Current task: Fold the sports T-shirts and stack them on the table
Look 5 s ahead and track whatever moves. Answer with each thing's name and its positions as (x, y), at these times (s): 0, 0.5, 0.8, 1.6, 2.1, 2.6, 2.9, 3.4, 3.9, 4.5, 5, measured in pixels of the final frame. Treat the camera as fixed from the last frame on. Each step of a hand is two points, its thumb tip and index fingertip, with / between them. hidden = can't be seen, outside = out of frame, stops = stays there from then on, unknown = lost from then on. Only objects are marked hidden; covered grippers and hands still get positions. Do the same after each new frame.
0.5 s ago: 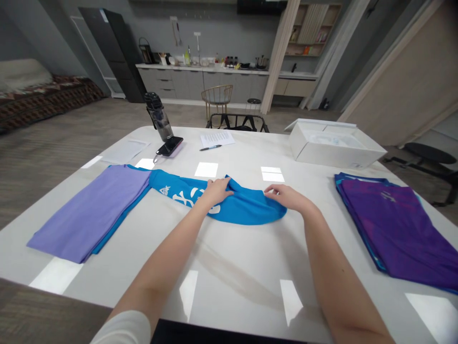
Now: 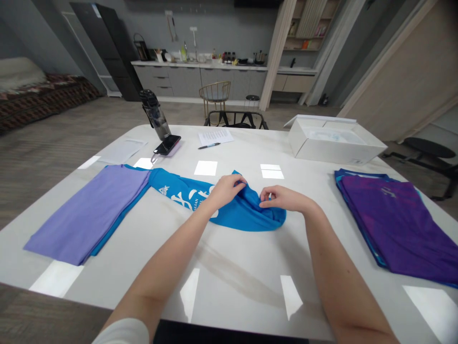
blue sports T-shirt with white logos: (222, 204) (225, 207) (234, 205) (252, 230) (256, 238) (239, 224) (239, 221) (246, 208) (247, 211) (251, 210) (256, 212)
left hand: (244, 183)/(247, 184) (241, 201)/(241, 195) (250, 205)/(249, 205) (225, 203)/(216, 198) (229, 194)/(234, 193) (208, 188)/(205, 182) (216, 189)/(213, 192) (170, 176)/(170, 177) (216, 173)/(217, 169) (214, 169)/(213, 168) (211, 162)/(210, 164)
right hand: (259, 207)/(260, 201) (267, 198)/(269, 201) (305, 202)/(306, 206) (242, 243)/(242, 233) (243, 252)/(232, 241) (232, 193)/(229, 183) (231, 185)/(228, 182) (282, 181)/(281, 180) (248, 182)/(246, 176) (292, 183)/(291, 184) (301, 186)/(300, 186)

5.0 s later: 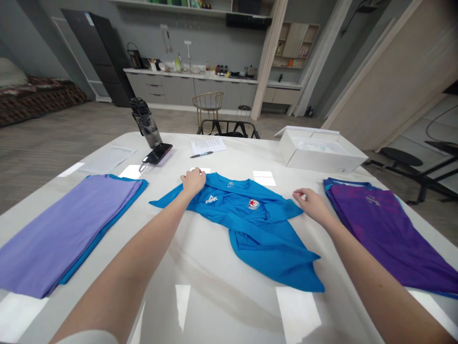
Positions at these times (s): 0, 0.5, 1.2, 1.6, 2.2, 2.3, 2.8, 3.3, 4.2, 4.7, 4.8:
blue sports T-shirt with white logos: (249, 224) (245, 220) (245, 208) (251, 206) (247, 209) (247, 211) (241, 226) (238, 235) (234, 254) (229, 253) (229, 253)
left hand: (203, 172)/(202, 174) (208, 163)/(206, 163) (232, 179)/(232, 181) (253, 213)/(249, 211) (230, 234)/(241, 223) (243, 241)/(256, 231) (214, 265)/(227, 262) (227, 303)/(228, 289) (152, 301)/(161, 284) (162, 292)/(167, 271) (156, 290)/(165, 269)
right hand: (293, 196)/(292, 196) (256, 173)/(257, 175) (253, 177)/(251, 176) (277, 191)/(274, 190) (273, 219)/(269, 215) (262, 233)/(259, 229) (269, 266)/(260, 248) (260, 286)/(256, 286) (272, 309)/(265, 303) (285, 301)/(280, 283) (296, 303)/(289, 287)

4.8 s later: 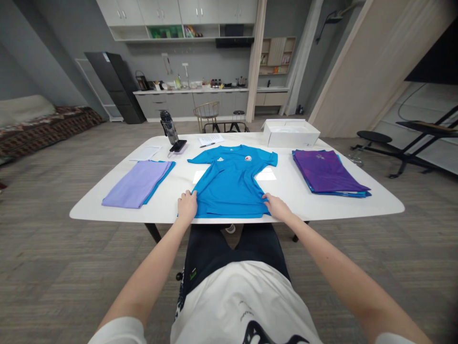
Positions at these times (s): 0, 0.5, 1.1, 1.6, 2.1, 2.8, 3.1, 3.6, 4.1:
blue sports T-shirt with white logos: (229, 182) (234, 182) (237, 185) (237, 187) (236, 189) (234, 180) (235, 181) (234, 187) (234, 187)
left hand: (194, 198)/(196, 194) (198, 199)/(196, 197) (210, 187)/(210, 184) (210, 168)/(207, 167) (214, 153)/(212, 154) (211, 143)/(209, 143) (211, 153)/(210, 153) (191, 163)/(189, 163) (207, 153)/(202, 154)
right hand: (266, 202)/(263, 198) (277, 204)/(276, 201) (267, 184)/(267, 182) (266, 166)/(268, 167) (257, 151)/(259, 151) (248, 142)/(248, 142) (253, 148)/(255, 149) (261, 154)/(264, 152) (247, 152)/(251, 150)

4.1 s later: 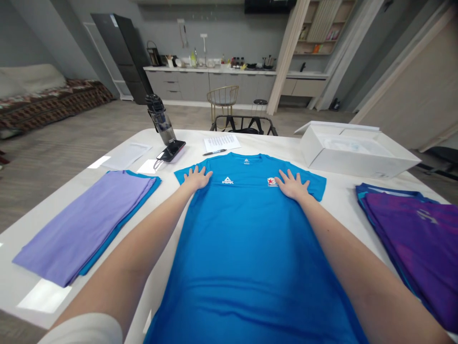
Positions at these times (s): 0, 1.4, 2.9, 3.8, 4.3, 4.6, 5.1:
blue sports T-shirt with white logos: (247, 234) (246, 236) (252, 260) (251, 258) (253, 259) (250, 252) (251, 253)
left hand: (212, 171)/(205, 168) (238, 180)/(233, 171) (246, 338)/(253, 294) (233, 325)/(219, 314) (248, 277)/(244, 261) (245, 234)/(241, 214) (218, 186)/(210, 175)
right hand: (276, 177)/(280, 171) (256, 180)/(261, 171) (264, 313)/(258, 273) (304, 313)/(314, 320) (285, 281)/(282, 272) (269, 231)/(270, 214) (287, 192)/(293, 183)

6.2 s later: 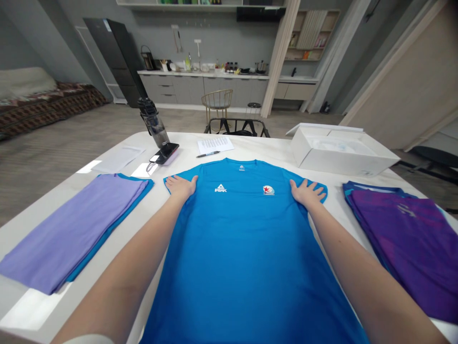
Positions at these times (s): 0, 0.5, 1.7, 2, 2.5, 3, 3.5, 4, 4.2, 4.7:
blue sports T-shirt with white logos: (245, 244) (242, 234) (241, 222) (241, 217) (243, 222) (245, 230) (246, 223) (246, 221) (249, 217) (243, 224)
left hand: (194, 176)/(174, 175) (207, 163)/(204, 164) (226, 153)/(224, 153) (225, 148)/(224, 149) (240, 168)/(237, 160) (237, 173)/(232, 166) (282, 162)/(283, 160) (288, 165)/(290, 166) (286, 158)/(288, 158) (253, 169)/(248, 172)
right hand: (292, 179)/(306, 180) (274, 165)/(277, 166) (255, 156)/(257, 156) (256, 150)/(258, 150) (268, 162)/(273, 159) (295, 174)/(296, 173) (309, 176)/(310, 176) (309, 172)/(309, 173) (289, 157)/(293, 160) (267, 161)/(262, 158)

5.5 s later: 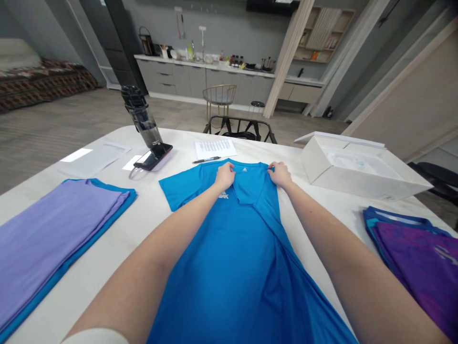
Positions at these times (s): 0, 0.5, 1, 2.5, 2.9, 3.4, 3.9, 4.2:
blue sports T-shirt with white logos: (240, 248) (239, 277) (233, 280) (226, 312) (226, 317) outside (223, 296) (219, 303)
left hand: (233, 172)/(234, 167) (247, 202)/(253, 198) (281, 257)/(283, 251) outside outside outside outside (262, 279)/(258, 275)
right hand: (269, 169)/(269, 168) (267, 200)/(267, 197) (300, 287)/(297, 272) outside outside outside (289, 318)/(283, 297) (278, 240)/(275, 240)

